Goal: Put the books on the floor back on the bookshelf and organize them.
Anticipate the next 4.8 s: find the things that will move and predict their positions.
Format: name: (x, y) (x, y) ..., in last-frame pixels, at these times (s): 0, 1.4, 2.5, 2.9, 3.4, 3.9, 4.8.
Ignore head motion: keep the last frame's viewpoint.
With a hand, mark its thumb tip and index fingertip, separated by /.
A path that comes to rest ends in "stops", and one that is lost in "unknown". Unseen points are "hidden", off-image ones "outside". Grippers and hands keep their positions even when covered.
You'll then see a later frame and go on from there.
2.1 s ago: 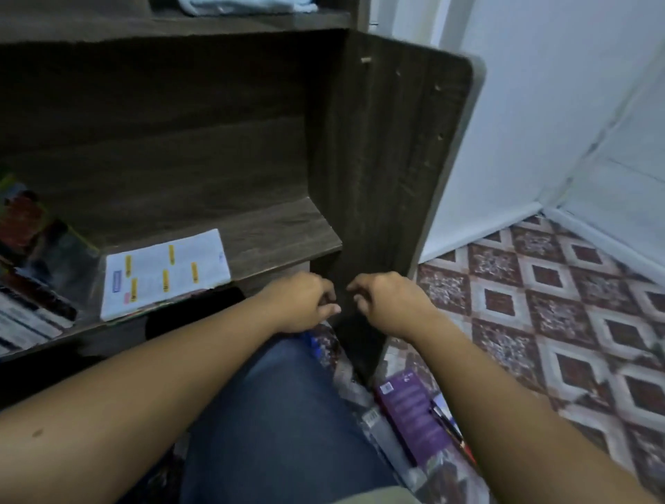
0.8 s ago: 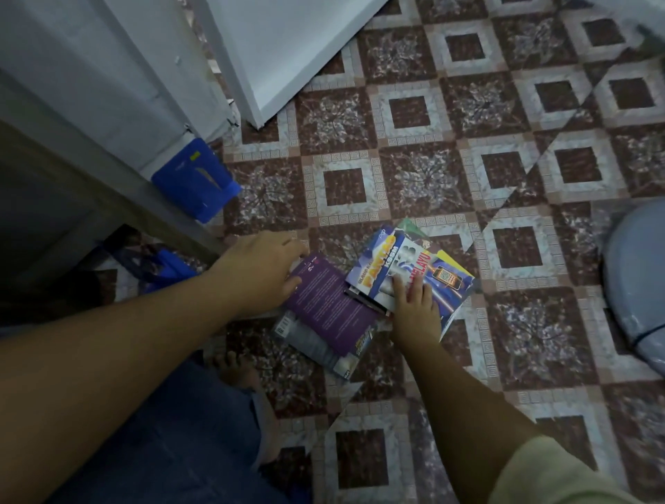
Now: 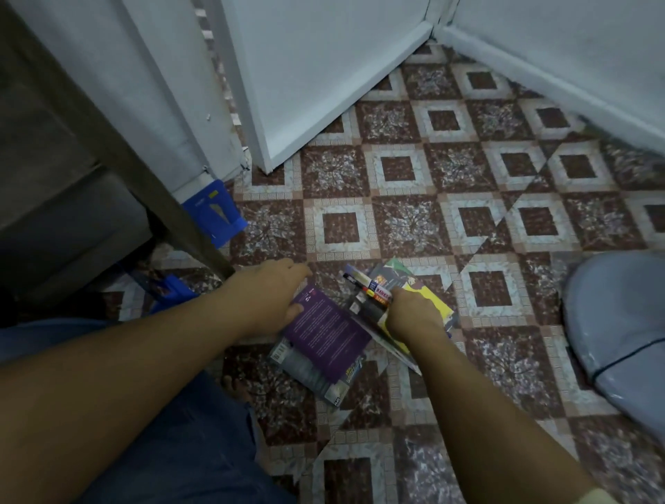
colorful blue-covered books: (382, 296) outside outside outside stops
yellow and black books: (428, 298) (428, 298) (428, 298) (428, 298) (428, 298) (406, 302) (386, 303)
left hand: (309, 302)/(316, 263) outside outside (26, 309)/(25, 302) (325, 283)/(325, 275) (309, 279)/(312, 264) (305, 285)/(315, 252)
right hand: (397, 307)/(395, 298) outside outside (104, 317)/(100, 270) (369, 330)/(368, 311) (391, 337)/(405, 297) (400, 310)/(394, 299)

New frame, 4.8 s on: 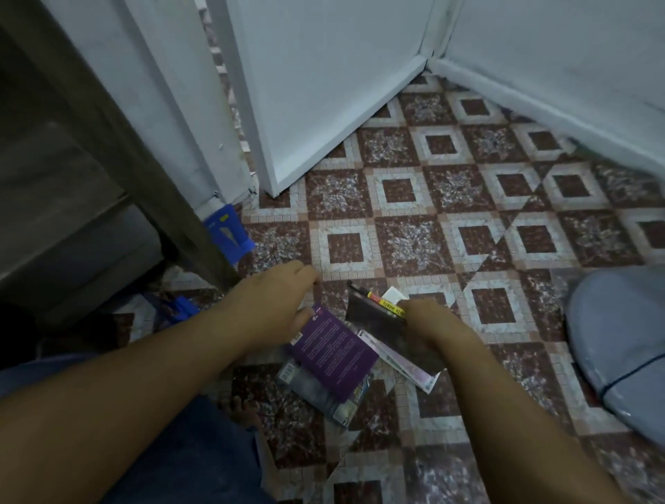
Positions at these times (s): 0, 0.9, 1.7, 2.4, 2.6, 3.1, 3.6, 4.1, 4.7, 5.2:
yellow and black books: (393, 322) outside outside outside stops
thin pink cartoon book: (400, 364) (400, 364) (400, 364) (400, 364) (400, 364) (400, 364) (408, 332) (409, 329) (411, 313) (323, 338)
thin book with cartoon deer cover: hidden hidden hidden hidden hidden hidden (374, 346) (374, 346) (388, 315) (324, 354)
left hand: (318, 305)/(326, 274) outside outside outside (96, 346)/(102, 295) (324, 307)/(339, 289) (315, 297)/(328, 279) (318, 302)/(332, 287) (313, 313)/(327, 293) (306, 330)/(318, 283)
right hand: (407, 328)/(400, 318) outside outside outside/(19, 271) (199, 340)/(226, 307) (375, 372)/(380, 351) (394, 368)/(394, 340) (399, 351)/(405, 322) (406, 331)/(406, 322) (347, 347)/(348, 340)

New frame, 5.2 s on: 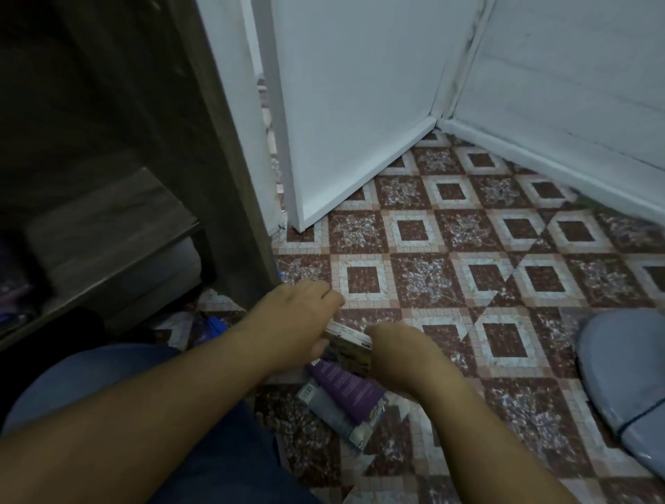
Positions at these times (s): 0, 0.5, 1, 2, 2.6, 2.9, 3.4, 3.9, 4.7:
thin pink cartoon book: (349, 339) (163, 326) outside outside outside stops
thin book with cartoon deer cover: (349, 355) (150, 366) outside outside stops
thick purple book: (350, 390) (350, 390) (350, 390) (350, 390) (350, 390) (350, 390) (346, 366) (348, 346) (231, 321)
left hand: (336, 331)/(346, 294) (107, 341)/(117, 334) outside outside (310, 333)/(308, 322) (333, 343)/(335, 336) (317, 354)/(322, 340) (320, 348)/(322, 333) (196, 350)/(205, 319)
right hand: (368, 352)/(368, 348) (173, 343)/(169, 312) outside (57, 307)/(55, 289) (376, 341)/(360, 330) (373, 377)/(369, 363) (345, 407)/(354, 356) (358, 372)/(362, 350) (220, 343)/(221, 303)

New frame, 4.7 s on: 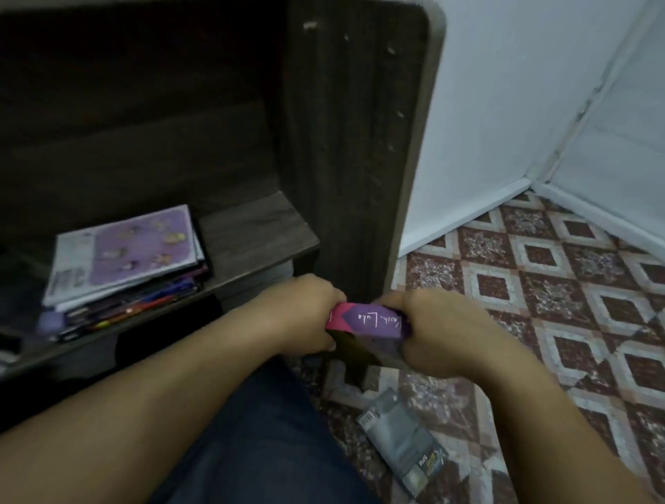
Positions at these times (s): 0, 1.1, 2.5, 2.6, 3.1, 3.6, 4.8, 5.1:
thick purple book: (366, 327) (98, 240) hidden hidden hidden hidden (89, 277) (89, 277)
gray paperback book: (402, 441) (402, 441) (402, 441) (398, 427) (400, 432) (396, 364) (74, 238) (72, 237)
left hand: (337, 343)/(344, 321) (83, 278)/(75, 236) (392, 375)/(401, 369) (394, 376)/(402, 370) (408, 375)/(415, 365) (375, 364)/(383, 343) (64, 283)/(49, 235) (65, 274)/(5, 241)
right hand: (366, 341)/(365, 311) (151, 280)/(110, 236) (429, 428)/(429, 414) (415, 440)/(420, 422) (401, 465)/(414, 417) (424, 377)/(413, 372) (134, 258)/(101, 217) (96, 262)/(114, 215)

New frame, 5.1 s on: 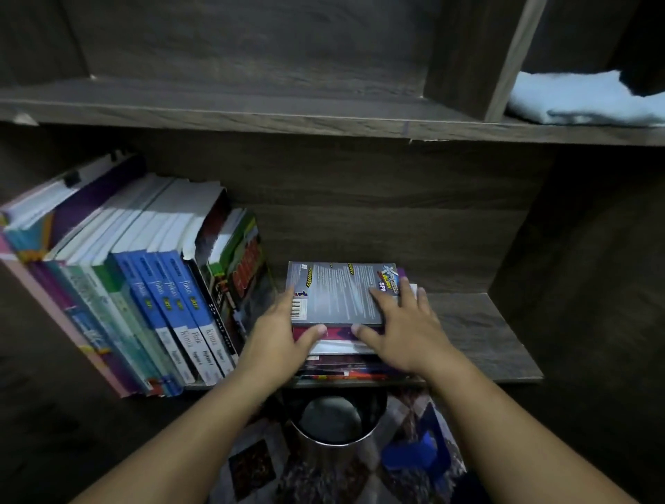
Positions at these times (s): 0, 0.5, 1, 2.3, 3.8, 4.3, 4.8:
colorful blue-covered books: (338, 373) (350, 372) (355, 370) (422, 352) (428, 354) stops
yellow and black books: (338, 361) (353, 360) (354, 358) (421, 345) hidden (388, 336) (388, 336)
thin pink cartoon book: (338, 346) (340, 344) (357, 343) (426, 334) (451, 306) stops
thin book with cartoon deer cover: (338, 352) (341, 350) (357, 350) (425, 340) stops
thick purple book: (335, 333) (343, 332) (359, 331) (431, 319) (436, 292) stops
gray paperback book: (343, 293) (345, 293) (364, 292) (439, 284) (297, 291) (256, 287) (248, 280)
left hand: (326, 325)/(292, 276) (340, 360)/(311, 326) (352, 373)/(324, 281) (381, 352)/(417, 281) (224, 316)/(203, 251) (208, 320)/(182, 243) (207, 307)/(182, 240)
right hand: (353, 324)/(371, 281) (373, 346)/(373, 289) (377, 360)/(383, 287) (454, 329)/(452, 284) (311, 318)/(281, 282) (266, 314)/(277, 308) (252, 310)/(259, 279)

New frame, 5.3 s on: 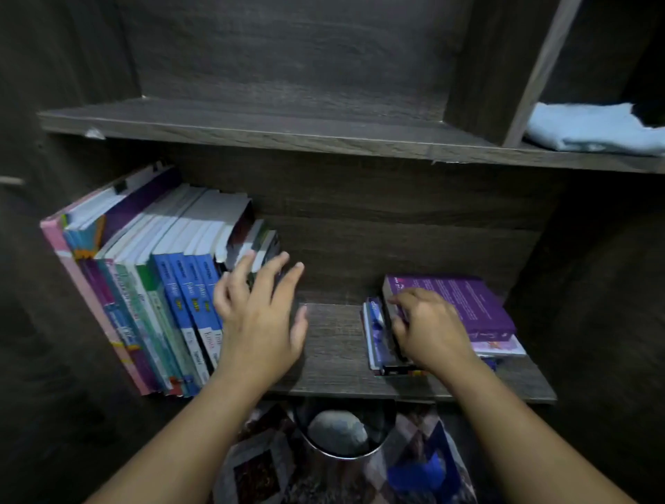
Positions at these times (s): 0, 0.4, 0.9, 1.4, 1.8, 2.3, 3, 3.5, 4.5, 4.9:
thin pink cartoon book: (497, 346) (497, 346) (497, 346) (497, 346) (497, 346) (497, 346) (497, 346) (475, 322) (407, 301) (316, 287)
thick purple book: (457, 306) (445, 308) (438, 308) (382, 312) (354, 305) (325, 291) (295, 273) (292, 288) stops
left hand: (299, 312)/(293, 270) (381, 369)/(389, 321) (399, 368)/(393, 305) (359, 387)/(359, 349) (343, 320)/(326, 265) (327, 291)/(315, 268) (299, 322)/(289, 264) (339, 350)/(340, 294) (282, 305)/(276, 260) (248, 306)/(245, 266)
right hand: (394, 316)/(389, 297) (449, 338)/(473, 301) (444, 318)/(492, 300) (402, 342)/(401, 297) (386, 315)/(391, 265) (386, 332)/(377, 294) (418, 335)/(407, 314) (455, 334)/(491, 323) (412, 289)/(410, 287) (325, 290)/(327, 264)

